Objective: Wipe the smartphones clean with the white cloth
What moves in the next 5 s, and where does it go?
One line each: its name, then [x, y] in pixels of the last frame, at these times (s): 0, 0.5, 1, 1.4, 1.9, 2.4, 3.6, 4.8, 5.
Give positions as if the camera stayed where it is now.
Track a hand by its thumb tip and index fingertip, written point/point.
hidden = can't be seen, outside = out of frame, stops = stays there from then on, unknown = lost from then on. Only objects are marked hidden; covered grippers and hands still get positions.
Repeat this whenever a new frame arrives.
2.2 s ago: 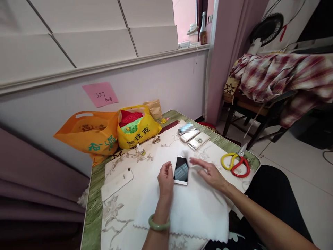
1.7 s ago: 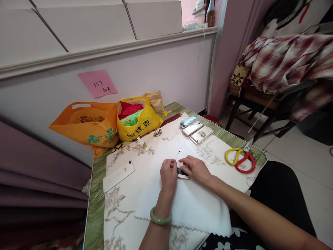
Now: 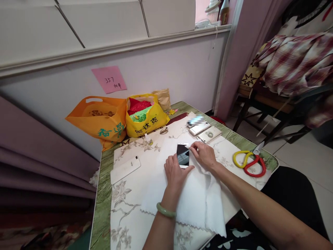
white cloth with zigzag edge: [191, 192] [191, 192] [191, 191] [187, 191] [185, 192] [187, 190] stops
left hand: [190, 167]/[179, 157] [189, 168]/[178, 159] [188, 168]/[178, 159] [185, 168]/[178, 159] [183, 170]/[178, 160] [185, 169]/[177, 159] stops
right hand: [191, 149]/[192, 151] [188, 161]/[188, 162] [186, 161]/[187, 162] [183, 154]/[184, 155] [180, 148]/[180, 149] [185, 144]/[185, 145] [185, 153]/[182, 151] [191, 164]/[184, 161] [191, 151]/[185, 148]

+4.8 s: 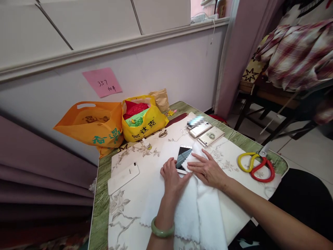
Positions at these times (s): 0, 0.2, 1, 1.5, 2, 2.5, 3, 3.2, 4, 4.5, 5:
white smartphone with black screen: [183, 160] [184, 159] [184, 160] [184, 159] [184, 160] [184, 160] [184, 159] [182, 161] [181, 163] [179, 165] [181, 162]
left hand: [188, 173]/[178, 163] [187, 173]/[178, 163] [187, 173]/[178, 163] [187, 173]/[178, 163] [187, 173]/[178, 163] [186, 173]/[178, 163] [187, 173]/[179, 163] [185, 173]/[179, 163] [183, 173]/[179, 162] stops
right hand: [194, 170]/[186, 167] [193, 155]/[187, 152] [191, 165]/[187, 159] [190, 156]/[187, 150] [187, 155]/[185, 151] [187, 159]/[185, 153] [190, 158]/[188, 151] [184, 153]/[182, 148] [183, 162]/[179, 155] [181, 163]/[177, 157] [183, 155]/[179, 149]

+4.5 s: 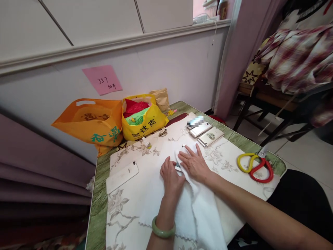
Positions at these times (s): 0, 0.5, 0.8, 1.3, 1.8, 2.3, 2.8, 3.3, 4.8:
white smartphone with black screen: [179, 165] [181, 161] [183, 152] [184, 158] stops
left hand: [180, 171]/[177, 166] [182, 173]/[177, 166] [182, 172]/[177, 166] [186, 172]/[177, 165] [184, 172]/[178, 165] [185, 172]/[179, 165] stops
right hand: [182, 162]/[177, 156] [183, 155]/[179, 148] [183, 168]/[176, 164] [190, 158]/[188, 149] [186, 152]/[184, 146] [187, 153]/[187, 145] [191, 154]/[191, 146] [194, 156]/[194, 147] [195, 175]/[189, 170]

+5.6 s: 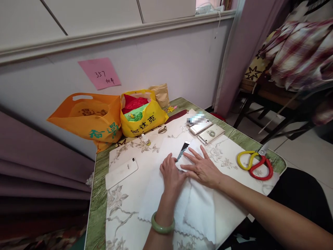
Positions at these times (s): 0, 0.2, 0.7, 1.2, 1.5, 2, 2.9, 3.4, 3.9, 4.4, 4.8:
right hand: [186, 173]/[180, 167] [182, 171]/[178, 166] [180, 171]/[176, 166] [183, 171]/[178, 166] [189, 173]/[183, 168] [186, 174]/[180, 167] [195, 153]/[192, 147] [194, 172]/[188, 162] [192, 172]/[187, 162] [193, 156]/[193, 147] [195, 166]/[189, 161]

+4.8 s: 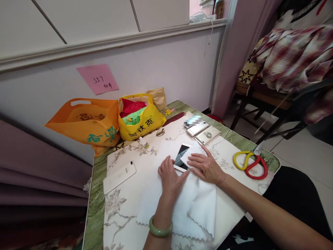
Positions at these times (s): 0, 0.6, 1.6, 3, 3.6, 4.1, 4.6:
right hand: [192, 167]/[187, 163] [186, 172]/[184, 156] [191, 172]/[185, 159] [182, 167]/[175, 161] [186, 153]/[185, 145] [185, 176]/[177, 168] [178, 164]/[177, 150]

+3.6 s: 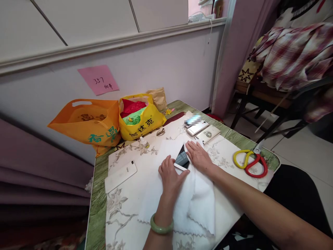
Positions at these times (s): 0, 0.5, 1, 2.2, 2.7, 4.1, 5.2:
right hand: [186, 152]/[185, 144] [185, 175]/[177, 167] [178, 163]/[177, 149] [180, 161]/[178, 149] [188, 172]/[188, 156] [178, 167]/[175, 156] [176, 164]/[175, 152]

